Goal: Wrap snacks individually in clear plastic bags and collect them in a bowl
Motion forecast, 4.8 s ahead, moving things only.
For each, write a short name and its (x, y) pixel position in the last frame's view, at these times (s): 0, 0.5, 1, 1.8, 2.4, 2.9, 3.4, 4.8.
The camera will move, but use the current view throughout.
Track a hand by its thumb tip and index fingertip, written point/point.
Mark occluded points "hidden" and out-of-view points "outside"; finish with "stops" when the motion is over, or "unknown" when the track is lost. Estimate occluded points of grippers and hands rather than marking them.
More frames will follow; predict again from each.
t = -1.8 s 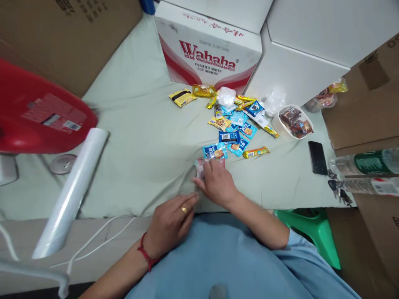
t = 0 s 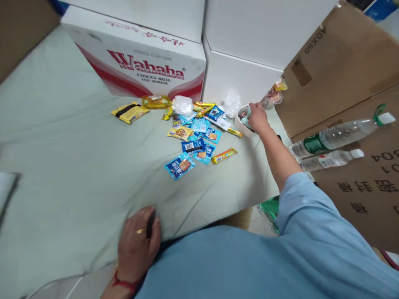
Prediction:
plastic-wrapped mint-green snack packet: (248, 117) (248, 116) (257, 120) stops
crumpled wad of plastic bags: (183, 105) (183, 105) (181, 105) (193, 147) (188, 167) (195, 160) (236, 128) (236, 128)
clear plastic bag: hidden hidden hidden hidden (212, 168) (239, 168) (247, 181) (199, 161)
left hand: (158, 219)/(158, 208) (157, 220)/(160, 211) (154, 225)/(162, 214) (188, 174)/(169, 152) (198, 174)/(195, 162) (204, 162)/(199, 155) (224, 126)/(221, 114) (195, 177)/(192, 173)
right hand: (250, 116)/(250, 109) (246, 112)/(244, 109) (189, 109)/(186, 108) (197, 148)/(202, 151) (222, 170)/(222, 173) (256, 172)/(257, 176) (265, 179)/(264, 181) (195, 179)/(199, 170)

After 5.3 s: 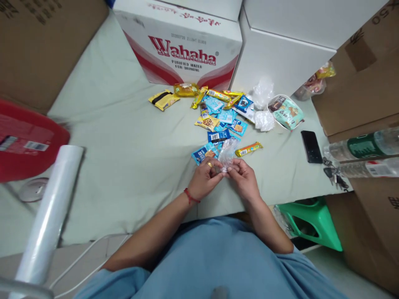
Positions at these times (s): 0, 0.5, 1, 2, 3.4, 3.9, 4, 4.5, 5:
clear plastic bag: (227, 154) (225, 155) (227, 155) (222, 164) (229, 163) (228, 162) (229, 163) (208, 157) (203, 162)
left hand: (227, 174)/(223, 170) (221, 167)/(220, 169) (215, 161)/(210, 161) (209, 158)/(204, 166) (223, 180)/(225, 181) (226, 177)/(226, 179) (224, 173)/(222, 175) (173, 153)/(169, 155) (166, 161)/(162, 163)
right hand: (226, 167)/(227, 164) (225, 170)/(227, 168) (233, 168)/(234, 169) (237, 156)/(235, 157) (242, 173)/(244, 162) (238, 182)/(242, 161) (239, 180)/(243, 161) (240, 185)/(240, 171) (235, 161)/(236, 157)

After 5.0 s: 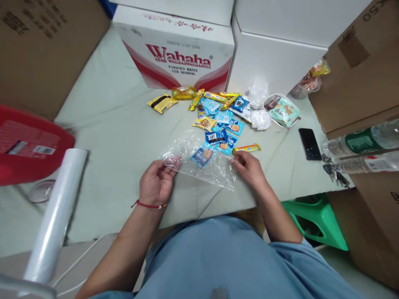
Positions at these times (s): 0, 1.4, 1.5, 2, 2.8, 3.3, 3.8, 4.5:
clear plastic bag: (201, 161) (207, 160) (208, 160) (205, 159) (204, 160) (207, 163) (210, 166) (196, 177)
left hand: (165, 161)/(161, 164) (230, 174)/(226, 180) (229, 173)/(225, 179) (227, 170)/(223, 178) (225, 179)/(219, 176) (231, 179)/(225, 177) (218, 177)/(215, 182) (157, 213)/(160, 199)
right hand: (233, 160)/(233, 156) (233, 186)/(228, 185) (233, 185)/(231, 185) (231, 185)/(231, 182) (227, 190)/(220, 188) (233, 180)/(233, 183) (242, 176)/(242, 168) (225, 160)/(225, 166)

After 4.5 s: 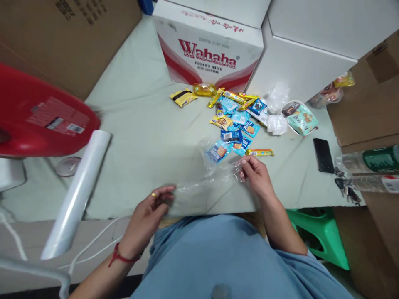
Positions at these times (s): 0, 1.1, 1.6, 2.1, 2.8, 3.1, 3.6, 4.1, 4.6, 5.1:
clear plastic bag: (211, 173) (213, 177) (210, 185) (200, 187) (210, 175) (213, 166) (215, 180) (215, 179) (215, 174) (215, 174)
left hand: (170, 202)/(173, 189) (205, 169)/(198, 185) (169, 163)/(177, 172) (158, 170)/(148, 158) (176, 143)/(175, 147) (178, 154)/(171, 143) (197, 180)/(192, 159) (198, 185)/(191, 164) (199, 185)/(190, 163) (197, 182)/(192, 161)
right hand: (241, 159)/(239, 165) (225, 157)/(224, 156) (244, 157)/(246, 159) (244, 158)/(244, 153) (239, 139)/(237, 143) (248, 145)/(249, 131) (247, 209)/(242, 191) (249, 186)/(245, 173) (277, 190)/(272, 179) (223, 127)/(223, 119)

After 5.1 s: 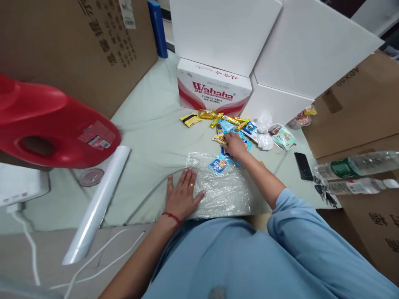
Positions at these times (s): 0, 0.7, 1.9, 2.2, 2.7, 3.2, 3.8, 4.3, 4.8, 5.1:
clear plastic bag: (218, 185) (218, 185) (218, 185) (218, 185) (218, 185) (218, 185) (218, 185) (212, 180) (212, 173) (210, 172)
small yellow snack packet: (220, 139) (219, 173) (217, 174) (217, 174) hidden hidden hidden hidden hidden hidden
dark blue snack packet: (229, 150) (229, 150) (254, 142) (225, 176) (219, 180) stops
left hand: (202, 190)/(197, 171) (204, 190)/(195, 170) (204, 189)/(196, 171) (203, 188)/(196, 170) (203, 188)/(196, 169) (202, 189)/(193, 168) (184, 191)/(195, 181) (190, 201)/(197, 199) (181, 171)/(181, 176) (183, 175)/(179, 167)
right hand: (223, 143)/(223, 137) (220, 175)/(219, 167) (251, 143)/(253, 143) (226, 179)/(223, 171) (220, 188)/(214, 173) (218, 188)/(216, 169) (241, 200)/(237, 201) (240, 180)/(240, 182) (238, 166)/(238, 171) (229, 169)/(225, 171)

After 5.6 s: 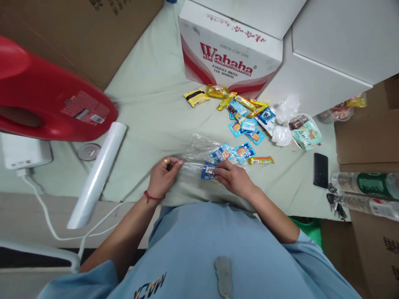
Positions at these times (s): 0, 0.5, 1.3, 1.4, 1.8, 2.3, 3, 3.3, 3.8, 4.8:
clear plastic bag: (209, 160) (209, 159) (210, 158) (211, 159) (216, 165) (213, 165) (211, 168) (211, 166) (221, 175) (203, 171)
dark blue snack packet: (211, 172) (211, 171) (210, 171) (211, 171) (218, 171) (218, 173) (208, 170) (206, 167) (212, 174) (201, 170)
left hand: (182, 161)/(179, 165) (183, 159)/(180, 162) (172, 145)/(172, 145) (193, 165)/(196, 162) (211, 175)/(218, 170) (213, 175)/(218, 170) (191, 160)/(195, 157) (200, 157)/(190, 147) (215, 179)/(219, 171) unknown
right hand: (217, 176)/(212, 172) (217, 176)/(211, 172) (216, 176)/(211, 172) (216, 176)/(210, 171) (227, 152)/(222, 151) (221, 143)/(219, 143) (211, 181)/(201, 175) (210, 181)/(200, 175) (212, 187)/(204, 182) (205, 163)/(202, 165)

